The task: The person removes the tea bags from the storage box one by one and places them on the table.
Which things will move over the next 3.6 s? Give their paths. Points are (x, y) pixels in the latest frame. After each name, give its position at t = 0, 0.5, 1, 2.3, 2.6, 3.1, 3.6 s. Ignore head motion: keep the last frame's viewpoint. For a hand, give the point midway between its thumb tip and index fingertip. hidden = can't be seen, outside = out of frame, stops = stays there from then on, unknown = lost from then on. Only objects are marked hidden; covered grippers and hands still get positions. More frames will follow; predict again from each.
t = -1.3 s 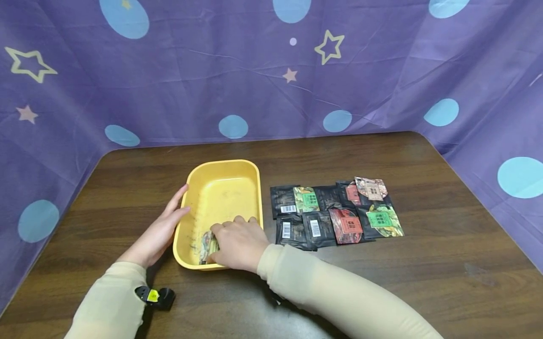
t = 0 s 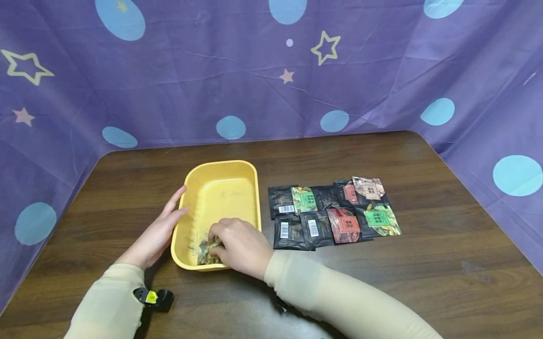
yellow and black tea bag packet: (209, 250) (204, 246) (211, 230) (309, 199) (332, 200) (373, 201) (395, 210)
right hand: (204, 247) (204, 238) (220, 225) (315, 190) (336, 191) (376, 194) (397, 205)

